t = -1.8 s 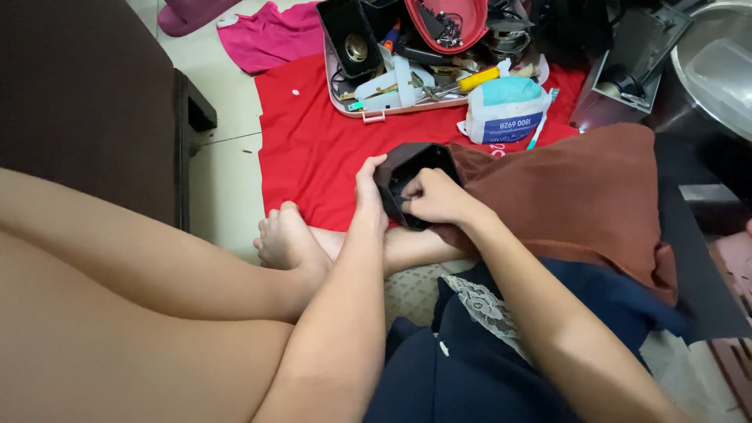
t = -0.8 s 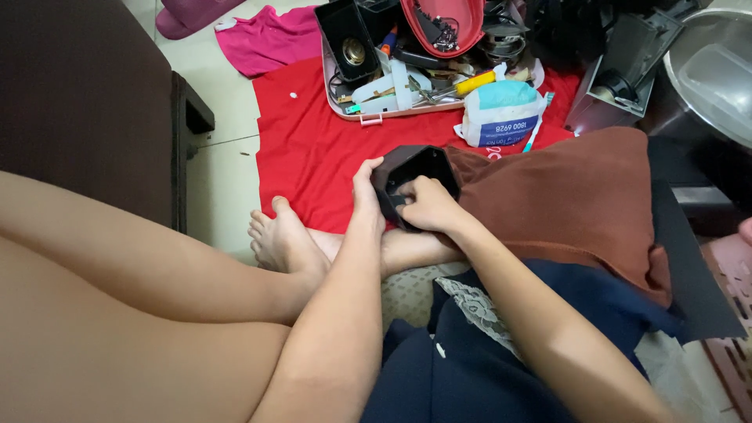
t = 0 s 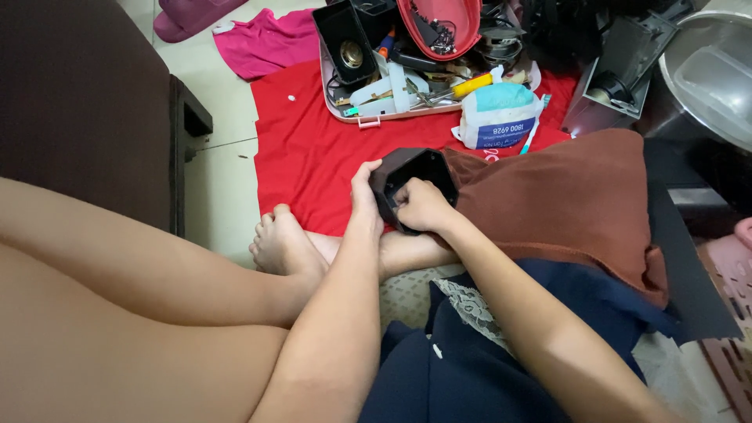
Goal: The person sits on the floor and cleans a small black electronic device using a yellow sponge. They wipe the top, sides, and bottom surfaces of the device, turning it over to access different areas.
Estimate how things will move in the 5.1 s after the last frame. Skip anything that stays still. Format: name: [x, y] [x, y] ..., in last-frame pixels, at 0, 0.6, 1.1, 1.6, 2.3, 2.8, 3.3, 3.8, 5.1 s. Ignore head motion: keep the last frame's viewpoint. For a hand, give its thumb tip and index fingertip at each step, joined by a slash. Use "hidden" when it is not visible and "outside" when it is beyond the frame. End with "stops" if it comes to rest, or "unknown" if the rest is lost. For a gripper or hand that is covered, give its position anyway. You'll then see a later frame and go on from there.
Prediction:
black octagonal plastic device housing: [410, 180] [406, 182] [415, 179] [412, 177] [412, 179] [414, 178] [415, 181] [415, 177] [402, 150]
left hand: [377, 159]/[380, 167] [378, 157]/[382, 165] [379, 159]/[383, 168] [377, 158]/[381, 167] [376, 159]/[381, 169] [376, 160]/[379, 168] [378, 161]/[383, 169] [383, 154]/[377, 158] [394, 129]/[378, 142]
right hand: [405, 210]/[400, 216] [417, 199]/[413, 200] [398, 207]/[391, 209] [397, 197]/[392, 199] [396, 203]/[393, 207] [399, 216]/[386, 212] [373, 215]/[389, 224] [380, 214]/[390, 216] [400, 160]/[401, 161]

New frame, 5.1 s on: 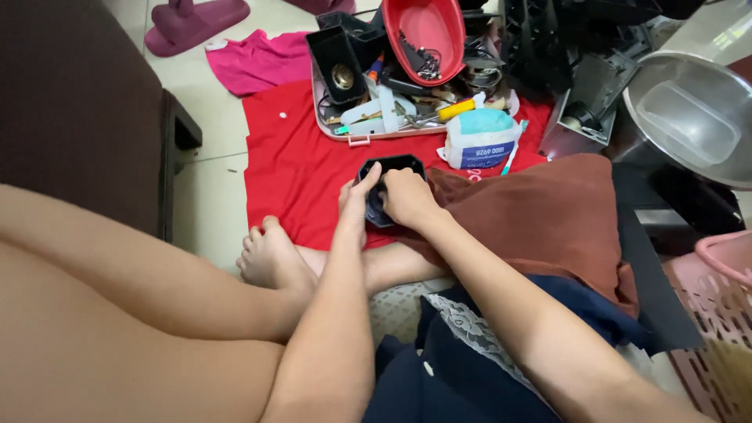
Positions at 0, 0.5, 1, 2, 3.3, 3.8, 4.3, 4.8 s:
black octagonal plastic device housing: [389, 184] [415, 193] [416, 190] [418, 187] [419, 193] stops
left hand: [382, 165]/[365, 176] [412, 172]/[384, 168] [422, 172]/[389, 166] [424, 170]/[391, 164] [424, 177]/[383, 165] [427, 177]/[389, 164] [423, 177]/[382, 166] [424, 171]/[387, 166]
right hand: [386, 194]/[387, 194] [395, 207]/[394, 201] [395, 197]/[398, 205] [396, 203]/[396, 208] [396, 211]/[392, 207] [397, 211]/[393, 207] [397, 206]/[395, 205] [405, 201]/[401, 202]

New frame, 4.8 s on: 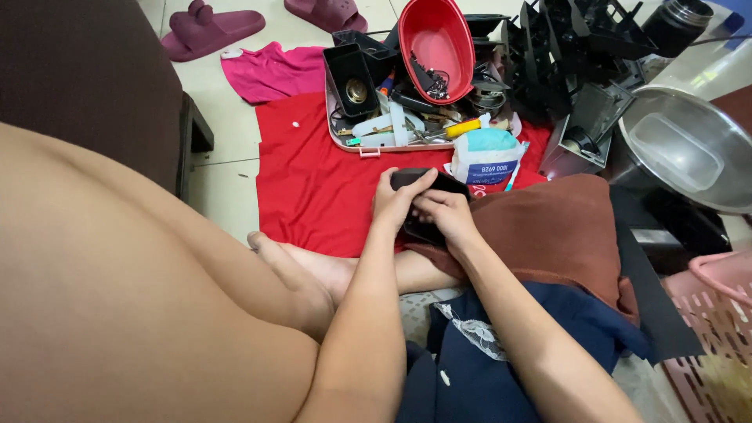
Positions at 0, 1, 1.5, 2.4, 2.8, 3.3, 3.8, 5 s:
black octagonal plastic device housing: [432, 196] [424, 201] [421, 204] [417, 206] [422, 206] stops
small yellow and grey sanding sponge: hidden [411, 196] [415, 194] [396, 219] [408, 216] [416, 218] [415, 226] [414, 216]
left hand: [437, 173]/[398, 168] [388, 173]/[391, 176] [390, 174]/[392, 172] [385, 174]/[380, 185] [396, 177]/[390, 185] [392, 178]/[387, 188] [398, 175]/[390, 185] [399, 176]/[393, 187]
right hand: [415, 202]/[412, 202] [408, 199]/[408, 194] [414, 200]/[413, 205] [386, 227]/[402, 214] [393, 215]/[413, 207] [400, 220]/[419, 216] [408, 220]/[422, 225] [402, 219]/[427, 213]

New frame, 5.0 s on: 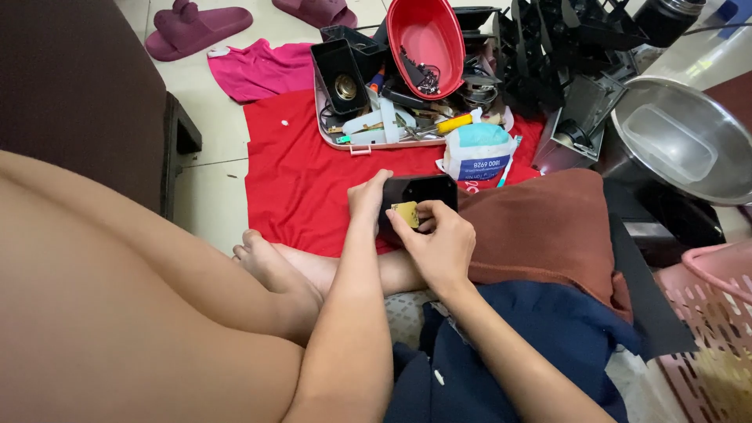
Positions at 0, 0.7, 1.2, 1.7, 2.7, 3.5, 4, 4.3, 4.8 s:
small yellow and grey sanding sponge: [405, 214] [406, 211] [406, 221] [407, 218] [407, 221] [421, 196] [383, 218] [382, 221] [381, 224]
left hand: [392, 173]/[387, 185] [392, 175]/[388, 184] [394, 174]/[388, 182] [393, 174]/[389, 183] [392, 175]/[387, 185] [386, 177]/[385, 189] [373, 186]/[383, 194] stops
right hand: [393, 218]/[419, 211] [397, 214]/[417, 205] [396, 226]/[412, 216] [398, 223]/[412, 211] [397, 227]/[409, 213] [413, 199]/[418, 200] [371, 226]/[384, 208] [371, 230]/[386, 210] [370, 233]/[383, 215]

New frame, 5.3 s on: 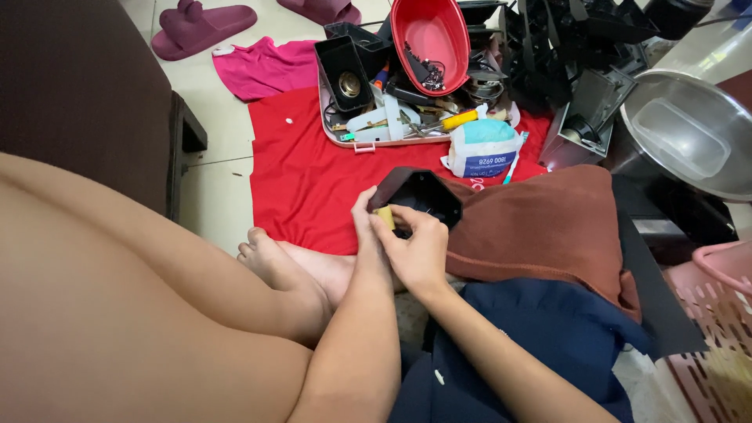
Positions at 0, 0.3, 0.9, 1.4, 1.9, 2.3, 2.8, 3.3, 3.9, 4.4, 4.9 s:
left hand: [379, 177]/[386, 188] [374, 179]/[381, 190] [406, 151]/[386, 167] [392, 168]/[380, 161] [394, 172]/[385, 165] [397, 175]/[392, 179] [391, 173]/[389, 170] stops
right hand: [373, 223]/[383, 208] [372, 227]/[386, 207] [383, 227]/[391, 210] [387, 220]/[390, 198] [406, 201]/[400, 209] [388, 220]/[381, 206] [386, 226]/[382, 216] [387, 227]/[388, 214] [388, 222]/[393, 213] [388, 221]/[387, 217] [386, 213]/[385, 214]

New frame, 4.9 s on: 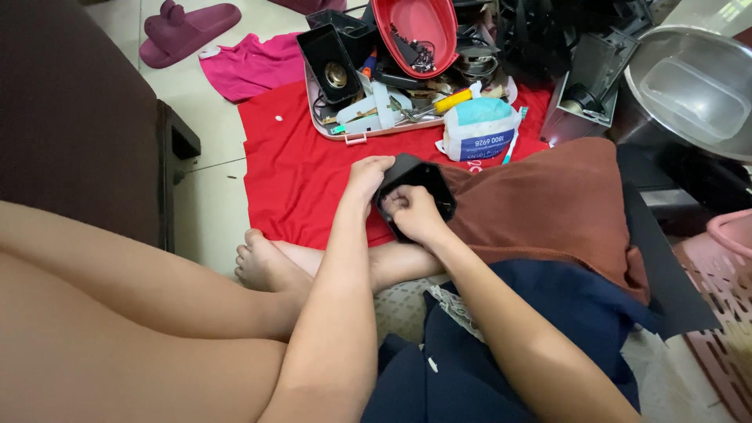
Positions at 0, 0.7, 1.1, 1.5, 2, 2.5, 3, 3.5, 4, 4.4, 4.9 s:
right hand: [388, 204]/[387, 205] [395, 212]/[391, 214] [398, 212]/[396, 219] [393, 202]/[391, 204] [388, 214]/[390, 215] [393, 212]/[390, 211] [387, 196]/[389, 196] stops

